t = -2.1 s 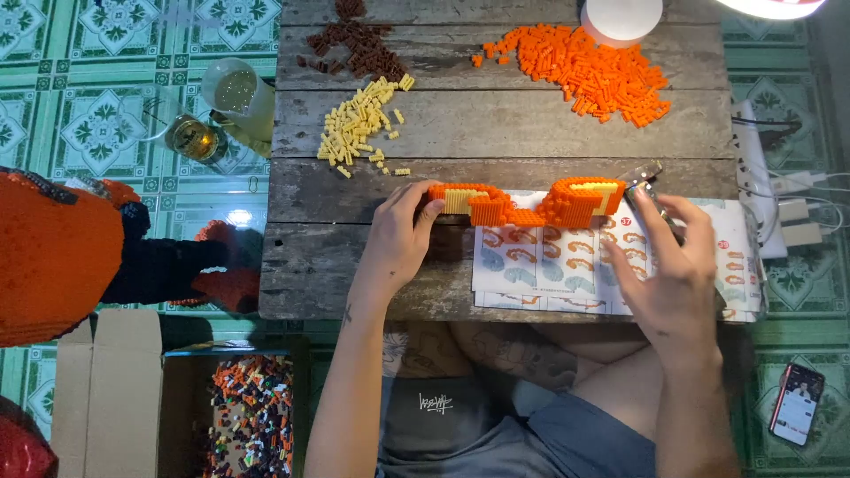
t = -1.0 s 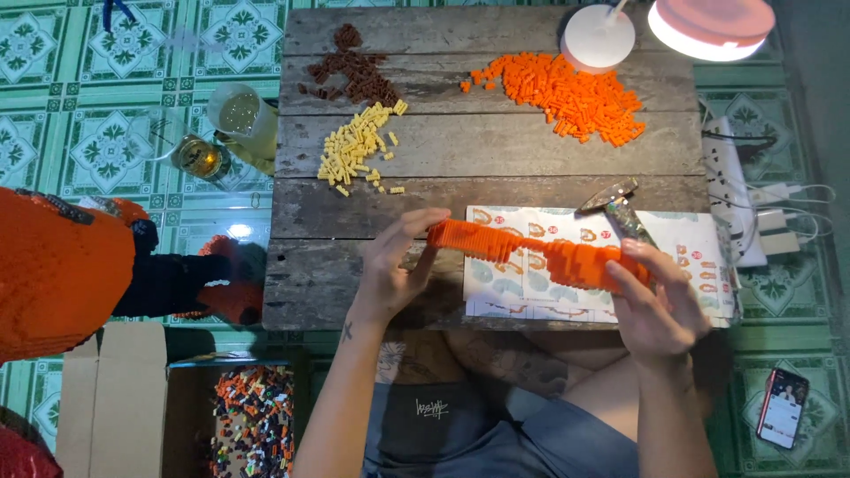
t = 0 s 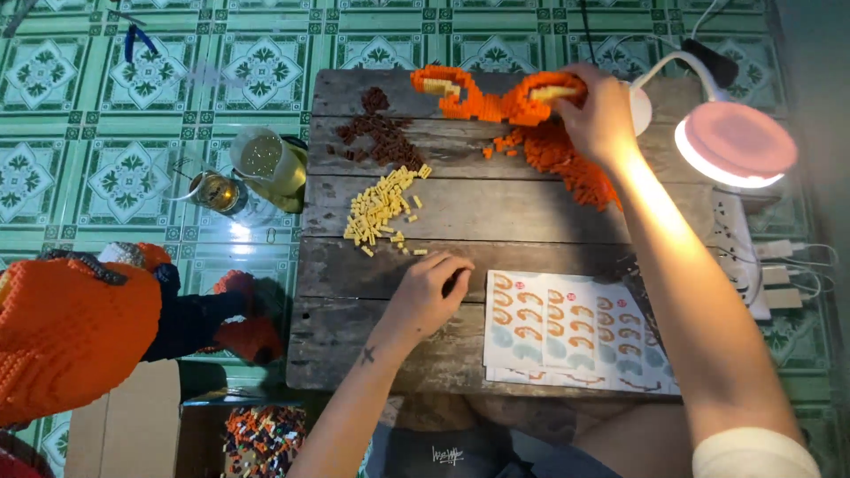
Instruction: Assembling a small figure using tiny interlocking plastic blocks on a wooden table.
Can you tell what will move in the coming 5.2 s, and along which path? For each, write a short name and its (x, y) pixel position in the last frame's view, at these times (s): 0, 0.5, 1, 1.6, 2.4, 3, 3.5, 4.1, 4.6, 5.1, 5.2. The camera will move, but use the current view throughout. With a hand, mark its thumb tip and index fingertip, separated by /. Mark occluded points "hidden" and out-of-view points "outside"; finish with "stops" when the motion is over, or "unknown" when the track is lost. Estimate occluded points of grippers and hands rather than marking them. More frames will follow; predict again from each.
glittery resin hammer: (635, 283) (635, 283) (647, 302) (671, 282) (676, 277) stops
small orange block assembly: hidden hidden hidden hidden hidden hidden (521, 208) (521, 218) (521, 226) (516, 221) (515, 221)
left hand: (468, 274)/(474, 267) (467, 270)/(472, 265) (500, 279)/(503, 268) (509, 273)/(505, 273) (513, 205)/(514, 211) (515, 196)/(518, 190) (515, 206)/(519, 199) (525, 229)/(525, 230) (520, 227)/(522, 225) (518, 221)/(518, 217) (517, 220)/(518, 218)
right hand: (557, 101)/(557, 75) (558, 126)/(550, 87) (654, 335)/(662, 301) (669, 310)/(682, 283) (561, 176)/(565, 160) (547, 184)/(548, 173) (527, 215)/(528, 206) (490, 148)/(489, 143) (555, 146)/(557, 160) (570, 155)/(557, 159) (572, 158)/(558, 159)

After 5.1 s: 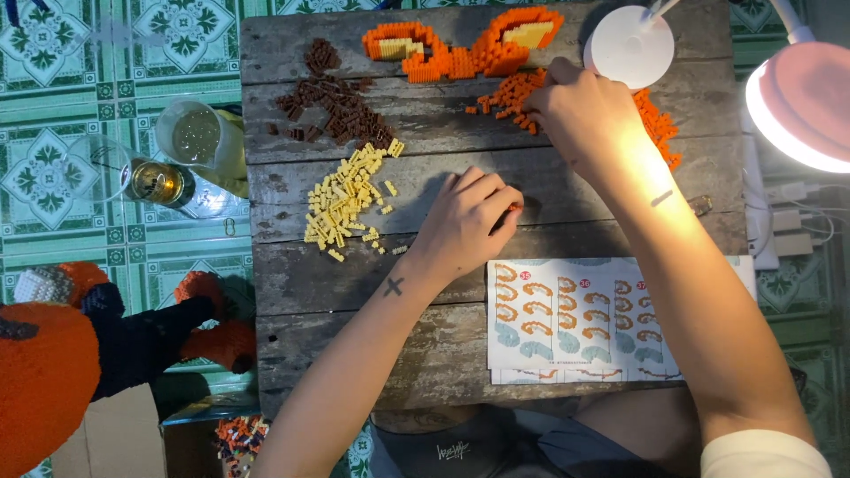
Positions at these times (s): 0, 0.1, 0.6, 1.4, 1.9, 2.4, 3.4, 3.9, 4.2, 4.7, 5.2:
left hand: (516, 207)/(516, 202) (515, 206)/(517, 203) (516, 211)/(513, 206) (515, 203)/(519, 202) (514, 201)/(515, 200) (516, 203)/(519, 200) (507, 191)/(504, 185) (505, 198)/(500, 191) (499, 197)/(505, 194) stops
right hand: (573, 116)/(557, 122) (575, 119)/(558, 121) (550, 172)/(552, 161) (557, 185)/(554, 179) (560, 183)/(557, 178) (554, 185)/(557, 184) (535, 215)/(531, 199) (568, 173)/(556, 168) (522, 197)/(519, 193) stops

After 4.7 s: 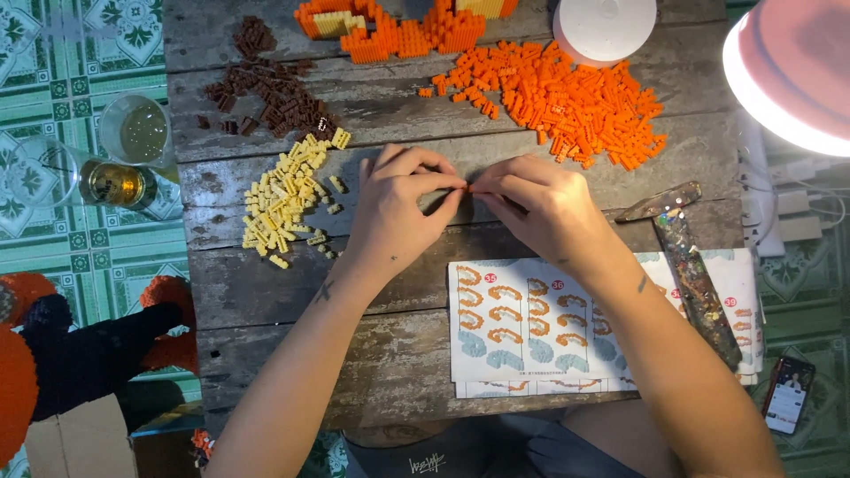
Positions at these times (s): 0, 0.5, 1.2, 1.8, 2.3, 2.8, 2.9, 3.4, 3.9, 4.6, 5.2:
small orange block assembly: (467, 187) (468, 184) (470, 185) (464, 179) (463, 178) (465, 168) (468, 169) (472, 174) (471, 172) (471, 173) (464, 173)
tiny orange block: hidden hidden hidden hidden hidden (488, 136) (486, 156) (483, 169) hidden hidden hidden
left hand: (455, 186)/(461, 188) (456, 187)/(461, 187) (456, 185)/(457, 182) (454, 180)/(463, 181) (454, 173)/(467, 172) (466, 180)/(474, 164) (469, 182)/(477, 164) (471, 184)/(469, 159) (467, 179)/(469, 161) (467, 179)/(469, 163) (461, 179)/(472, 157)
right hand: (482, 193)/(480, 190) (481, 191)/(478, 188) (496, 180)/(489, 180) (503, 73)/(504, 60) (520, 95)/(511, 91) (491, 145)/(484, 136) (485, 166)/(482, 153) (486, 174)/(489, 163) (481, 175)/(481, 159) (477, 176)/(478, 167) (488, 123)/(481, 116)

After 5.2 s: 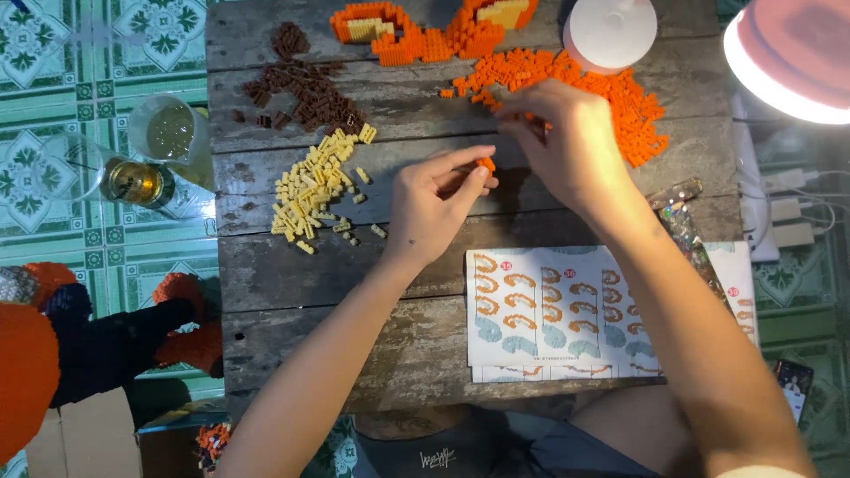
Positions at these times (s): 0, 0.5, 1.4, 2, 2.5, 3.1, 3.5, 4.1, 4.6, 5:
small orange block assembly: (486, 165) (480, 166) (494, 195) stops
left hand: (483, 171)/(493, 150) (486, 171)/(489, 156) (504, 204)/(494, 186) (493, 199)/(496, 190) stops
right hand: (507, 121)/(501, 114) (506, 108)/(496, 102) (535, 177)/(510, 170) (518, 195)/(521, 193) (515, 197)/(513, 193) (516, 199)/(514, 193) (516, 197)/(514, 192) (518, 199)/(513, 199) (515, 205)/(515, 199) (543, 174)/(542, 175)

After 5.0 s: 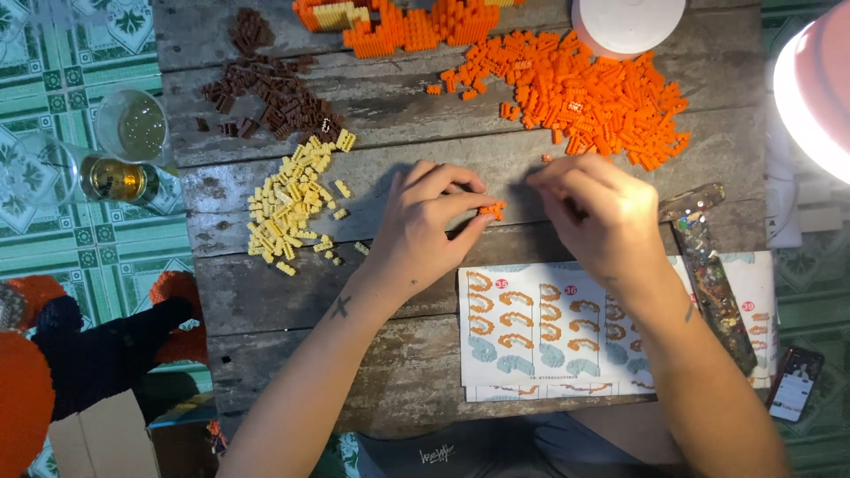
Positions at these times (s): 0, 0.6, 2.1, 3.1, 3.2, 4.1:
right hand: (543, 184)/(541, 187) (556, 154)/(552, 142) (529, 213)/(525, 215) (516, 222)/(517, 226) (517, 222)/(517, 227) (561, 138)/(565, 131)

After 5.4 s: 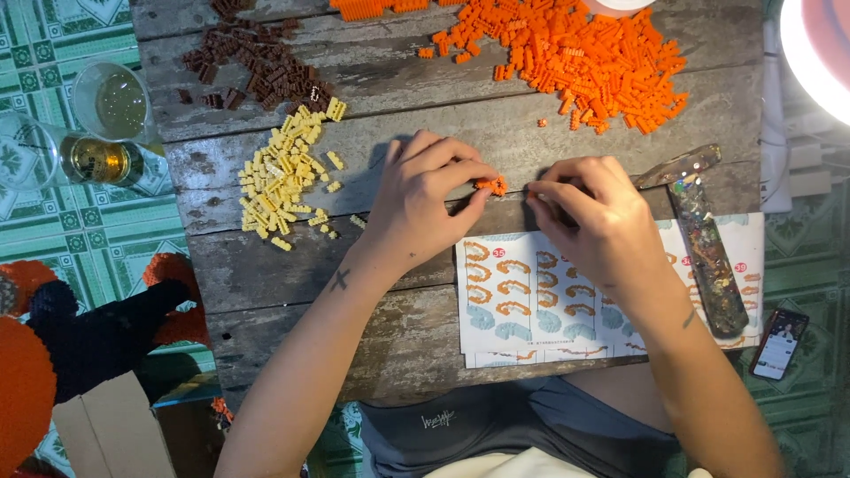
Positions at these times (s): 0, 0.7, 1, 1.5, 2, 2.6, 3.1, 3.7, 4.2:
small orange block assembly: (493, 185) (505, 189) (507, 187) (507, 188) (501, 188) (477, 253) (474, 298) (470, 295) (468, 294)
left hand: (485, 186)/(491, 180) (490, 190)/(492, 187) (489, 191)/(491, 188) (490, 191)/(492, 187) (491, 195)/(492, 186) (477, 266)/(476, 252) (464, 311)/(470, 298) (471, 310)/(472, 295) (471, 309)/(472, 295)
right hand: (539, 194)/(538, 188) (520, 195)/(519, 199) (521, 189)/(518, 193) (523, 191)/(520, 193) (538, 172)/(536, 170) (579, 122)/(585, 120) (560, 298)/(541, 281) (501, 307)/(491, 308) (499, 307)/(490, 309)

